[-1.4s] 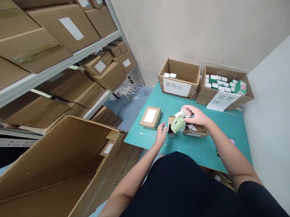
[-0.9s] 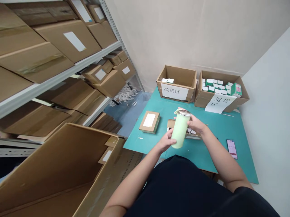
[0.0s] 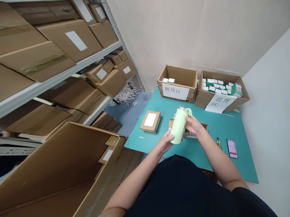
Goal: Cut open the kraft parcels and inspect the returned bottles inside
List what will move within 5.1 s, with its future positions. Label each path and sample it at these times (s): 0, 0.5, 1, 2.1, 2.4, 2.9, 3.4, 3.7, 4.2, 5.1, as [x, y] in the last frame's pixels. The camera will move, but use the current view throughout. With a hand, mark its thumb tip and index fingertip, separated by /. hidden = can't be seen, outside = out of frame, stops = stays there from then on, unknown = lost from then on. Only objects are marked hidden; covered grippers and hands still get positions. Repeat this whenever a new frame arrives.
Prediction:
light green bottle: [179, 125] [178, 128] [175, 129] [179, 129] [174, 125] [171, 128] [172, 129] [172, 131] [171, 134] hidden
left hand: [175, 136]/[179, 128] [171, 137]/[180, 131] [171, 140]/[175, 130] [174, 132]/[169, 124] [169, 131]/[169, 127] [168, 130]/[168, 130] [168, 131]/[168, 129] [169, 131]/[168, 130] [168, 131]/[168, 130] [171, 133]/[172, 131]
right hand: [184, 117]/[179, 113] [183, 118]/[178, 113] [177, 122]/[175, 109] [182, 133]/[180, 122] [179, 128]/[178, 118] [175, 131]/[173, 122] [175, 132]/[172, 123] [175, 135]/[172, 127] [172, 138]/[170, 130] [176, 134]/[175, 129]

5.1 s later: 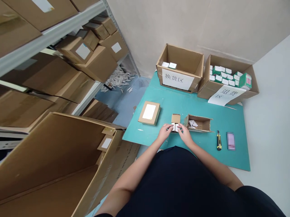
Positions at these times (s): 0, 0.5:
left hand: [173, 127]/[173, 126] [172, 127]/[171, 119]
right hand: [179, 129]/[177, 123] [178, 122]/[177, 119]

